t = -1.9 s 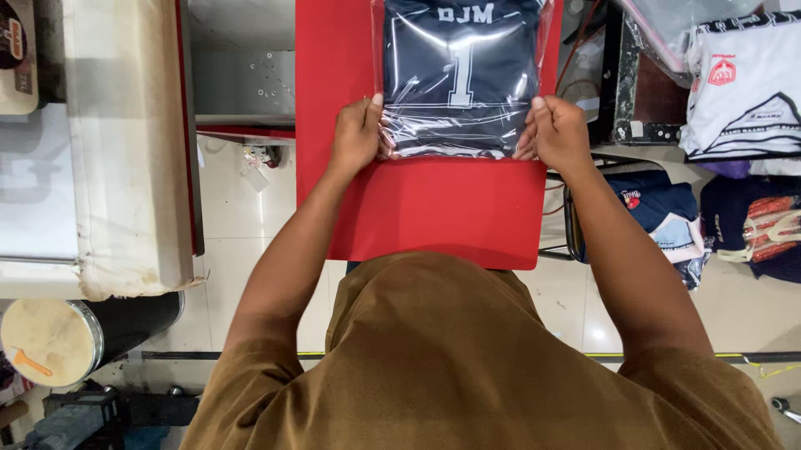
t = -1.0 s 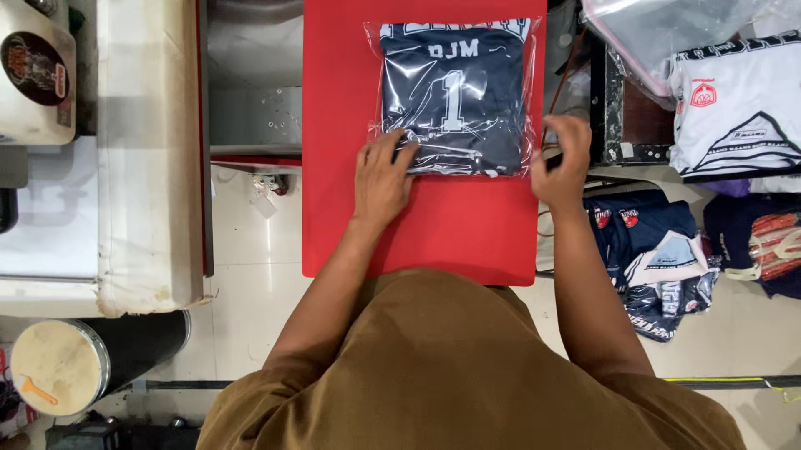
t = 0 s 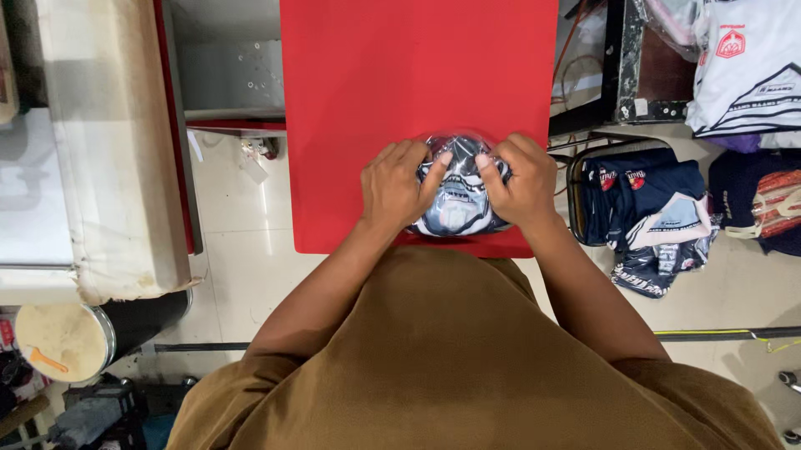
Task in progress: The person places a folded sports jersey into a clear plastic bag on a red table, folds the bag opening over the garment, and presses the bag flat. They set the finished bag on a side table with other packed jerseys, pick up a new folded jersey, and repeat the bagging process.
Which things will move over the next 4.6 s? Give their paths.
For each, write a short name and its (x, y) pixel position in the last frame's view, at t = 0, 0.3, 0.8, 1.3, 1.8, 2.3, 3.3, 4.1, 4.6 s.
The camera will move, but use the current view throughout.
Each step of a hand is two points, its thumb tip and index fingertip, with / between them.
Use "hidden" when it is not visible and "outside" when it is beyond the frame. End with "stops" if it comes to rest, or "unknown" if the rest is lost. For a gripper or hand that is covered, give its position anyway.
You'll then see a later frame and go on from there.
navy jersey in clear plastic bag: (457, 188) (458, 180) (455, 113) (454, 113) (451, 103) (443, 123) outside outside outside
folded white jersey number 16: (757, 65) (757, 65) (757, 65) (757, 65) (757, 65) (757, 65) (757, 65) (757, 65) (722, 58)
left hand: (446, 156)/(422, 161) (447, 136)/(425, 145) (452, 117)/(450, 67) (453, 113)/(453, 65) (438, 76)/(427, 34) (399, 140)/(392, 122) (777, 105)/(769, 67) (757, 120)/(782, 89) (661, 60)/(660, 8)
right hand: (479, 156)/(494, 161) (483, 141)/(499, 152) (470, 114)/(491, 60) (456, 108)/(473, 63) (475, 79)/(505, 32) (501, 138)/(521, 119) outside outside (692, 77)/outside

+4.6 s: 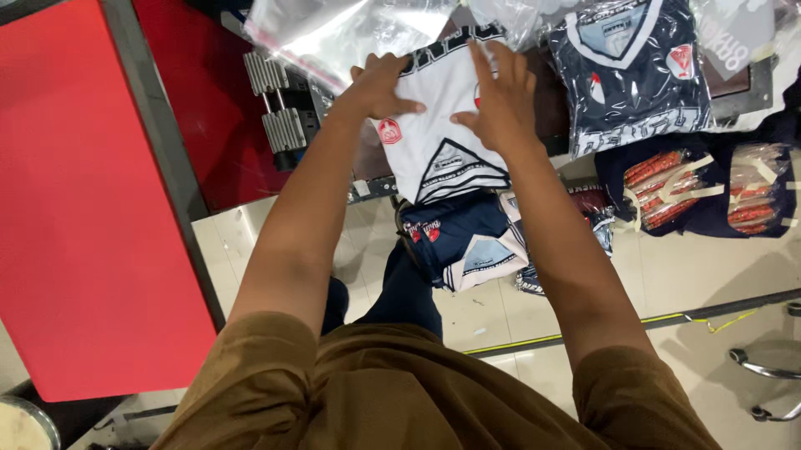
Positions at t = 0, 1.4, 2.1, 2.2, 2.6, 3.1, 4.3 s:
folded white jersey number 16: (438, 119) (119, 287) (53, 307) (64, 302) stops
clear plastic bag: hidden hidden hidden hidden (380, 29) (366, 31) outside
left hand: (424, 110)/(412, 56) (134, 274)/(89, 243) (188, 256)/(173, 226) (246, 209)/(239, 179) (353, 88)/(360, 71) (335, 89)/(310, 79) outside
right hand: (454, 122)/(476, 43) (220, 238)/(220, 188) (302, 201)/(302, 185) (330, 151)/(332, 135) (365, 90)/(365, 83) (360, 76)/(366, 74) (101, 374)/(121, 370)

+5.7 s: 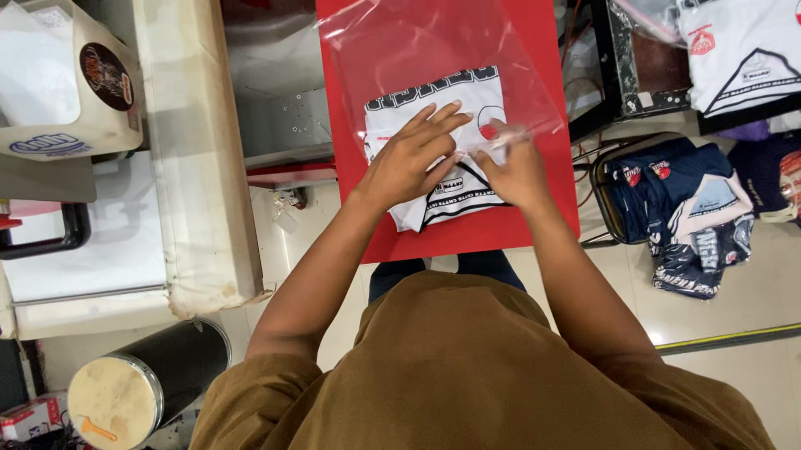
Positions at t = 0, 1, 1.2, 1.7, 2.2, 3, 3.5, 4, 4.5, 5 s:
folded white jersey number 16: (438, 144) (470, 147) (468, 139) (470, 132) (511, 170) (503, 153) (481, 95) (465, 91) (459, 91) (482, 62)
clear plastic bag: (438, 69) (399, 109) (399, 109) (417, 102) (421, 73) (407, 107) (481, 132) (463, 113) (461, 118) (491, 87)
left hand: (460, 160)/(447, 154) (468, 199)/(455, 200) (472, 197)/(472, 201) (415, 172)/(417, 160) (387, 113)/(385, 108) (452, 195)/(469, 161) (546, 281)/(594, 273) (472, 223)/(490, 208) (421, 172)/(402, 162) (559, 105)/(547, 95)
right hand: (477, 152)/(493, 120) (493, 197)/(508, 129) (475, 236)/(465, 151) (490, 179)/(492, 120) (568, 188)/(552, 164) (549, 171)/(539, 150) (504, 157)/(530, 124) (462, 164)/(482, 113) (450, 131)/(460, 78) (495, 85)/(489, 58)

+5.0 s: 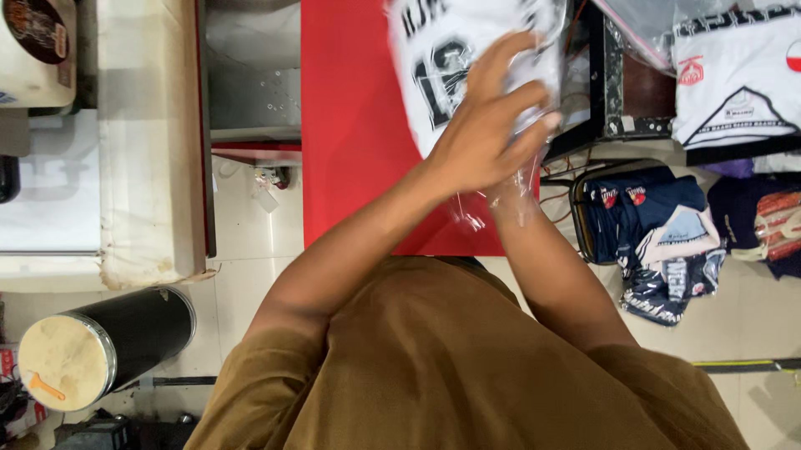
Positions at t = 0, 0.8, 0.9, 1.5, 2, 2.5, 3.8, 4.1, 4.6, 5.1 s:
folded white jersey number 16: (461, 63) (463, 73) (464, 91) (467, 100) (467, 100) (462, 103) (443, 87) (446, 90) (446, 91) (442, 84)
clear plastic bag: (476, 90) (474, 105) (479, 121) (478, 124) (480, 124) (471, 129) (447, 105) (448, 92) (448, 92) (444, 85)
left hand: (533, 118)/(524, 105) (413, 173)/(419, 186) (410, 186)/(418, 198) (416, 195)/(421, 198) (419, 195)/(424, 197) (399, 200)/(403, 200) (381, 173)/(386, 170) (367, 125)/(384, 153) (367, 115)/(355, 121) (388, 146)/(385, 101)
right hand: (479, 89)/(478, 59) (511, 102)/(466, 93) (510, 141)/(476, 131) (422, 208)/(422, 194) (429, 209)/(428, 192) (478, 241)/(473, 224) (524, 185)/(516, 175) (541, 112)/(535, 117) (518, 98)/(525, 100) (518, 105)/(523, 82)

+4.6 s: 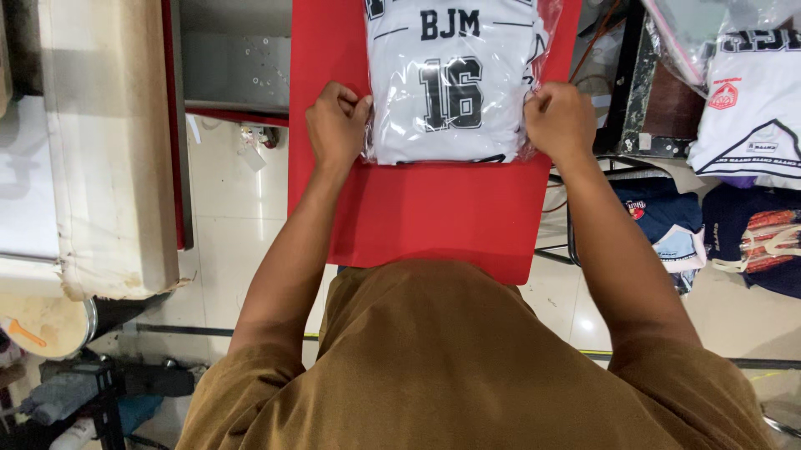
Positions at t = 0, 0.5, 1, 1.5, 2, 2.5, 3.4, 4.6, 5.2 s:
folded white jersey number 16: (456, 80) (452, 75) (454, 139) (454, 138) (450, 137) (436, 126) (703, 180) outside outside
clear plastic bag: (458, 80) (455, 75) (454, 139) (452, 136) (448, 134) (436, 126) (702, 180) outside outside
folded white jersey with black collar: (753, 106) (753, 106) (753, 106) (753, 106) (753, 106) (753, 106) (753, 106) (709, 103) (720, 117)
left hand: (366, 96)/(351, 101) (386, 138)/(387, 90) (402, 111)/(360, 63) (459, 139)/(455, 93) (454, 129)/(449, 85) (392, 102)/(354, 84) (671, 140)/(668, 128) (637, 98)/(623, 79) (664, 115)/(641, 71)
right hand: (533, 96)/(541, 99) (532, 107)/(541, 80) (550, 124)/(583, 93) (465, 146)/(490, 98) (460, 138)/(479, 92) (464, 122)/(518, 80) (729, 239)/(755, 226) (726, 97)/(750, 86) (718, 143)/(739, 125)

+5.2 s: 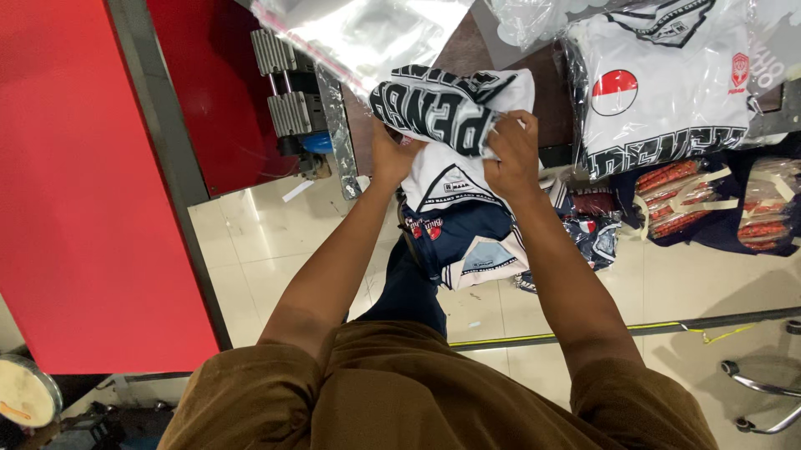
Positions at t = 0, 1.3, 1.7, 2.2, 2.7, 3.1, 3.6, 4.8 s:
folded white jersey with black collar: (453, 131) (484, 119) (400, 161) (106, 268) (102, 273) (77, 280) stops
clear plastic bag: hidden hidden hidden hidden hidden hidden (374, 21) (239, 97)
left hand: (434, 127)/(396, 89) (453, 135)/(443, 110) (366, 167)/(355, 130) (146, 264)/(91, 232) (179, 231)/(142, 200) (182, 226)/(165, 204) (351, 85)/(351, 69) (238, 106)/(235, 100)
right hand: (487, 147)/(484, 131) (519, 93)/(538, 80) (458, 138)/(472, 102) (213, 223)/(210, 193) (184, 214)/(160, 175) (218, 200)/(208, 170) (364, 48)/(372, 30) (269, 122)/(275, 120)

